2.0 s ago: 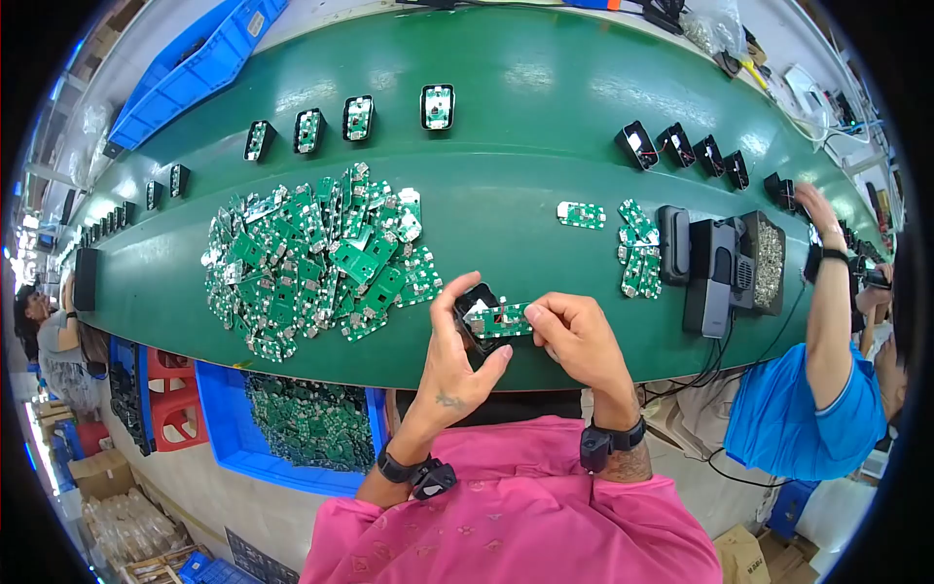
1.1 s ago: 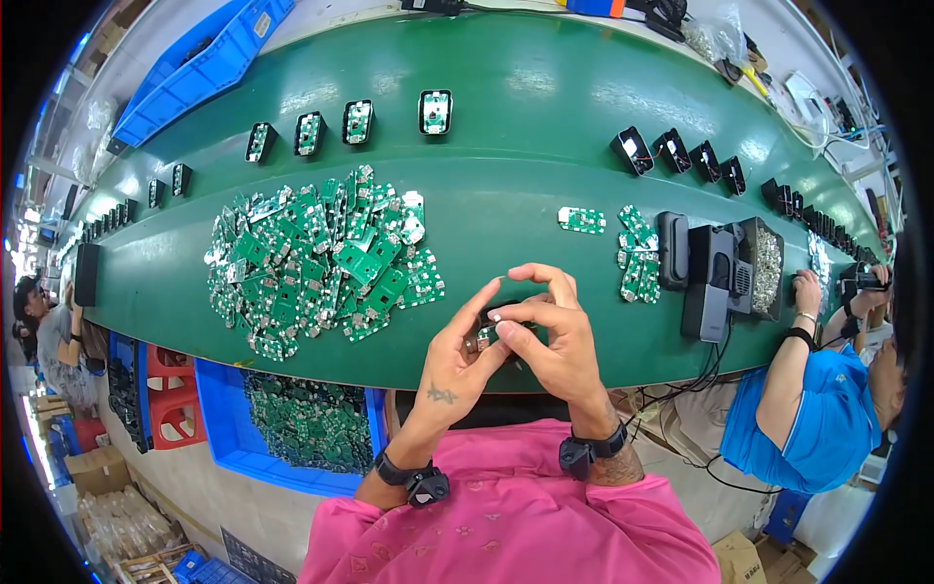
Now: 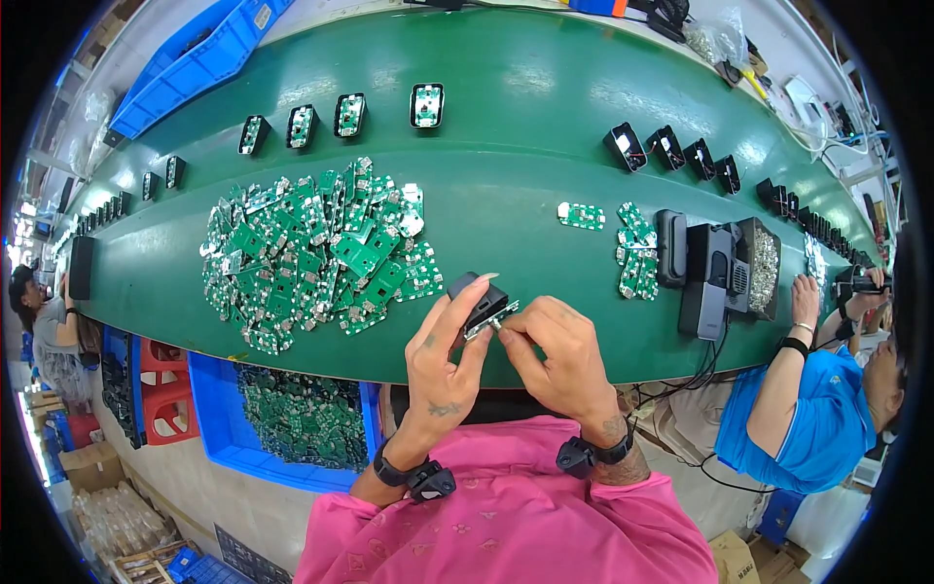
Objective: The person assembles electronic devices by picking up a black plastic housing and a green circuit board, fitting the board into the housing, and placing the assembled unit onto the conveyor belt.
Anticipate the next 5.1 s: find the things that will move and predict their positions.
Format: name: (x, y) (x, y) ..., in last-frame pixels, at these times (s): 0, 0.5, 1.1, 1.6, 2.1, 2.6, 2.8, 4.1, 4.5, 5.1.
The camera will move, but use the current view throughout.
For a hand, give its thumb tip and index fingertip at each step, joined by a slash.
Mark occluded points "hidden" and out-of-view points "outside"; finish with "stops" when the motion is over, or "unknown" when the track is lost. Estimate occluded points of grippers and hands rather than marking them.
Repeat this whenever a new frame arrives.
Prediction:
black plastic housing: (477, 299) (476, 300) (474, 320) (483, 327) (485, 334) (486, 343) (485, 348) (445, 96) stops
green circuit board: (492, 320) (489, 318) (481, 337) (485, 375) (494, 357) (486, 350) (485, 351) (445, 95) stops
black plastic housing: (626, 147) (626, 147) (626, 147) (626, 147) (626, 147) (626, 147) (626, 147) (597, 136) (508, 274) (469, 275)
green circuit board: (581, 216) (581, 216) (581, 216) (581, 216) (581, 216) (581, 216) (581, 216) (581, 216) (581, 216) (523, 382)
left hand: (486, 328)/(478, 278) (480, 330)/(487, 284) (490, 350)/(480, 290) (491, 339)/(491, 289) (485, 341)/(482, 281) (477, 324)/(479, 286) (476, 324)/(484, 290) (478, 318)/(477, 308) (526, 316)/(496, 260) (491, 310)/(489, 282)
right hand: (508, 333)/(514, 332) (499, 329)/(503, 327) (511, 331)/(515, 326) (510, 350)/(522, 354) (512, 329)/(522, 338) (505, 328)/(516, 338) (502, 324)/(509, 297) (576, 138)/(596, 100) (504, 292)/(522, 228) (546, 395)/(538, 377)

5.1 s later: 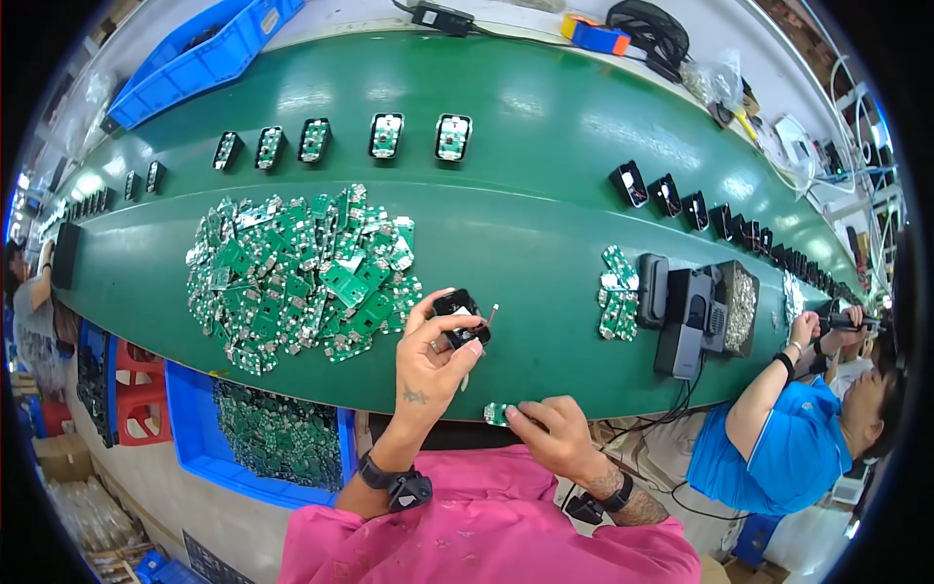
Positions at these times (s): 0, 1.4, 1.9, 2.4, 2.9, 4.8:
black plastic housing: (460, 318) (491, 347) (511, 351) (512, 355) (493, 349) (486, 355)
green circuit board: (502, 415) (516, 362) (508, 357) (505, 365) (505, 363) (490, 371)
left hand: (475, 346)/(474, 319) (503, 374)/(482, 313) (509, 380)/(496, 315) (501, 374)/(492, 320) (492, 372)/(472, 316) (475, 379)/(482, 338)
right hand: (524, 427)/(516, 411) (529, 375)/(528, 350) (536, 371)/(527, 349) (512, 367)/(508, 352) (529, 370)/(535, 344) (504, 373)/(506, 375)

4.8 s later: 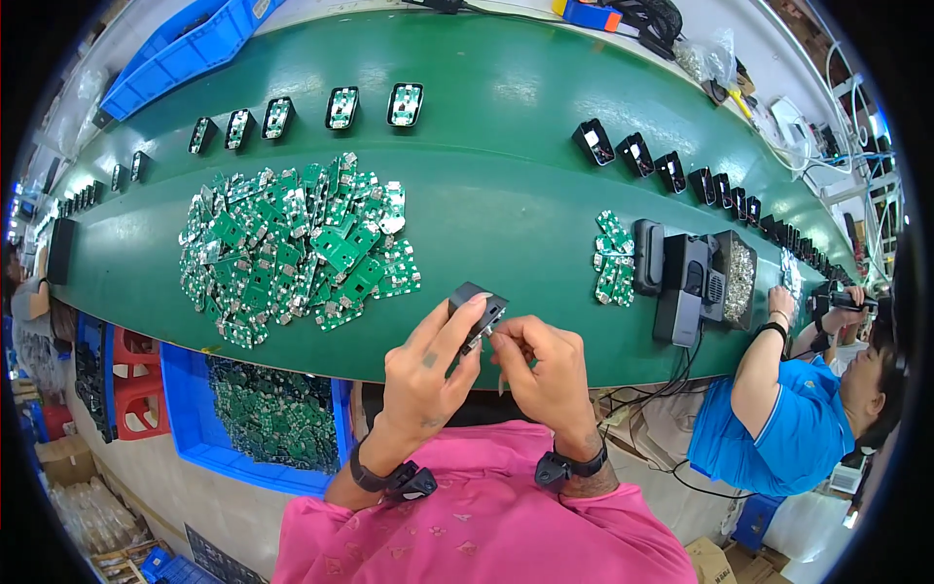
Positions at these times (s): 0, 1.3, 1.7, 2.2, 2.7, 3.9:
black plastic housing: (477, 310) (469, 321) (469, 307) (469, 311) (468, 305) (459, 113)
green circuit board: (483, 331) (484, 359) (467, 339) (468, 318) (468, 308) (459, 113)
left hand: (468, 343)/(474, 298) (477, 348)/(475, 296) (449, 328)/(462, 283) (465, 320)/(457, 282) (457, 303)/(454, 279) (447, 302)/(451, 293)
right hand: (498, 336)/(500, 340) (501, 330)/(506, 350) (485, 334)/(495, 341) (485, 316)/(499, 322) (475, 303)/(469, 269) (461, 106)/(469, 93)

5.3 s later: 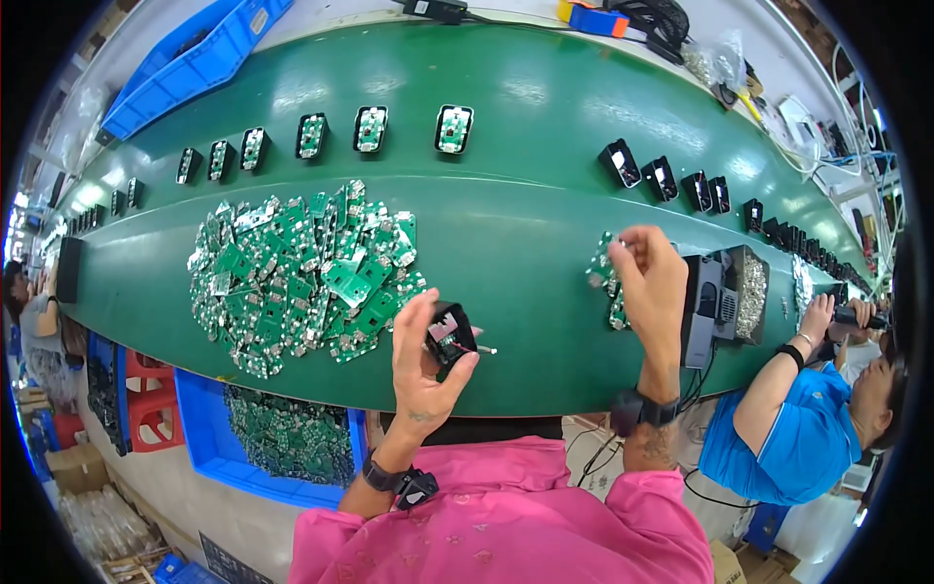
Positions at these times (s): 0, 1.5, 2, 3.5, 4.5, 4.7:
black plastic housing: (451, 334) (476, 343) (478, 346) (490, 349) (493, 372) (485, 362)
green circuit board: (603, 263) (478, 355) (489, 367) (493, 362) (491, 392) (487, 381)
left hand: (474, 358)/(441, 306) (479, 378)/(469, 312) (486, 378)/(472, 316) (487, 371)/(475, 322) (480, 399)/(489, 348) (474, 386)/(480, 339)
right hand: (612, 253)/(622, 238) (494, 355)/(508, 340) (490, 362)/(508, 335) (492, 378)/(493, 371) (505, 404)/(512, 405) (498, 392)/(506, 391)

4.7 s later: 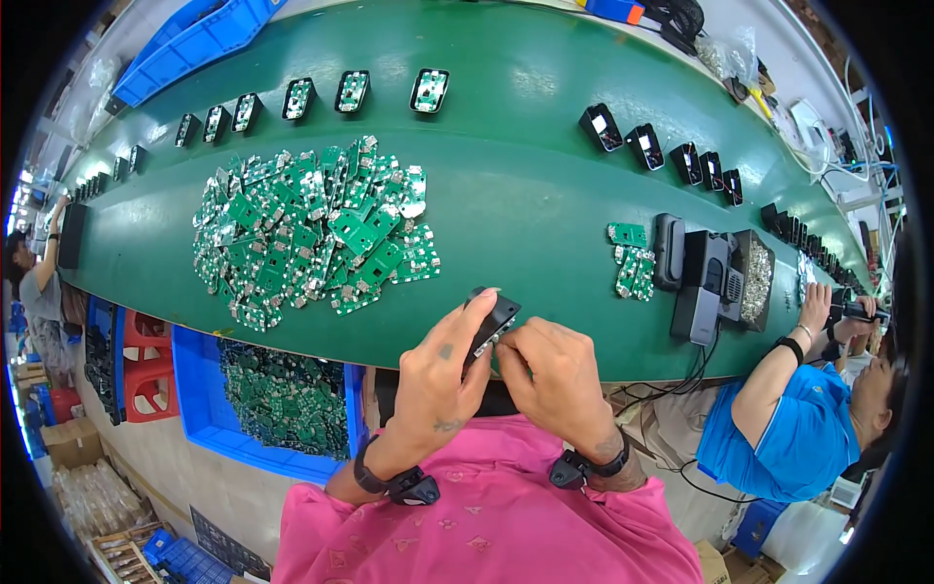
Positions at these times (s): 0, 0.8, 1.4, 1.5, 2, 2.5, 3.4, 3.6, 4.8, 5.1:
black plastic housing: (492, 317) (500, 305) (494, 297) (489, 291) (491, 271) (474, 282) (481, 288) (487, 290) (488, 303) (487, 302)
green circuit board: (493, 337) (506, 324) (485, 341) (483, 334) (492, 297) (474, 293) (481, 292) (487, 294) (488, 308) (487, 307)
left hand: (479, 343)/(488, 290) (504, 345)/(490, 279) (493, 329)/(496, 283) (489, 324)/(494, 280) (471, 310)/(486, 262) (473, 295)/(471, 260) (476, 286)/(481, 262) (482, 289)/(486, 264) (481, 299)/(485, 272) (480, 299)/(484, 273)
right hand: (504, 350)/(512, 349) (528, 327)/(526, 330) (500, 354)/(505, 367) (492, 350)/(497, 362) (506, 310)/(514, 322) (492, 307)/(503, 318) (499, 304)/(507, 256) (503, 307)/(509, 260) (502, 318)/(507, 267) (501, 317)/(506, 268)

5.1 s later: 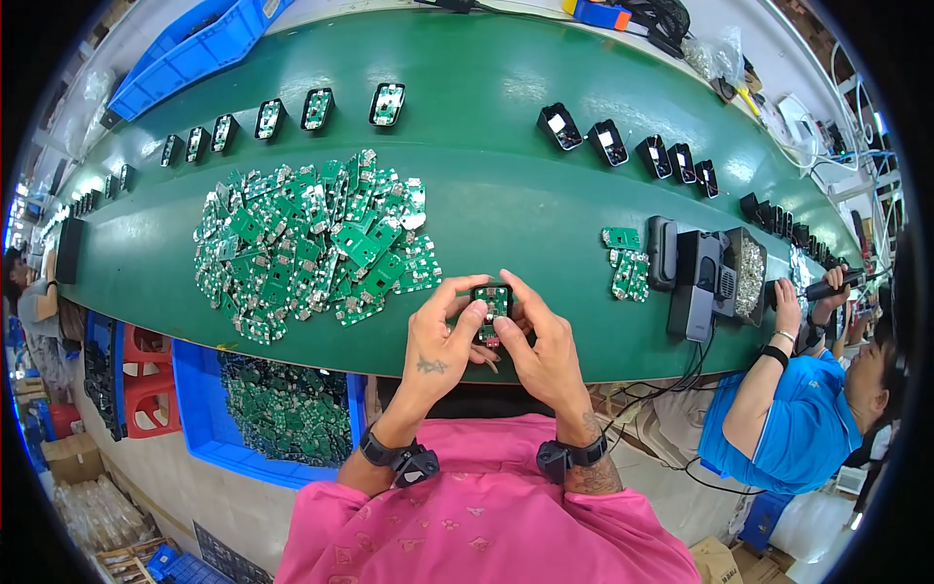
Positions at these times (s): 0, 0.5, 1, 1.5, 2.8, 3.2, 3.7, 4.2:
black plastic housing: (490, 308) (490, 310) (490, 305) (460, 110) (448, 102) stops
green circuit board: (490, 312) (490, 313) (490, 306) (460, 110) (448, 101) stops
black plastic housing: (559, 127) (559, 127) (559, 127) (559, 127) (511, 277) (518, 280) (498, 286) (503, 293)
green circuit board: (620, 237) (620, 237) (620, 237) (620, 237) (620, 232) (564, 295) (505, 321) (493, 314)
left hand: (482, 306)/(485, 280) (481, 306)/(483, 282) (481, 300)/(480, 275) (473, 305)/(464, 273) (501, 318)/(507, 310) (506, 314)/(514, 308) (493, 323)/(500, 293) (493, 326)/(485, 271)
right hand: (503, 322)/(505, 275) (498, 321)/(501, 283) (499, 313)/(502, 276) (465, 110)/(481, 90) (618, 240)/(620, 223) (572, 292)/(572, 268) (520, 322)/(517, 304) (515, 325)/(513, 306)

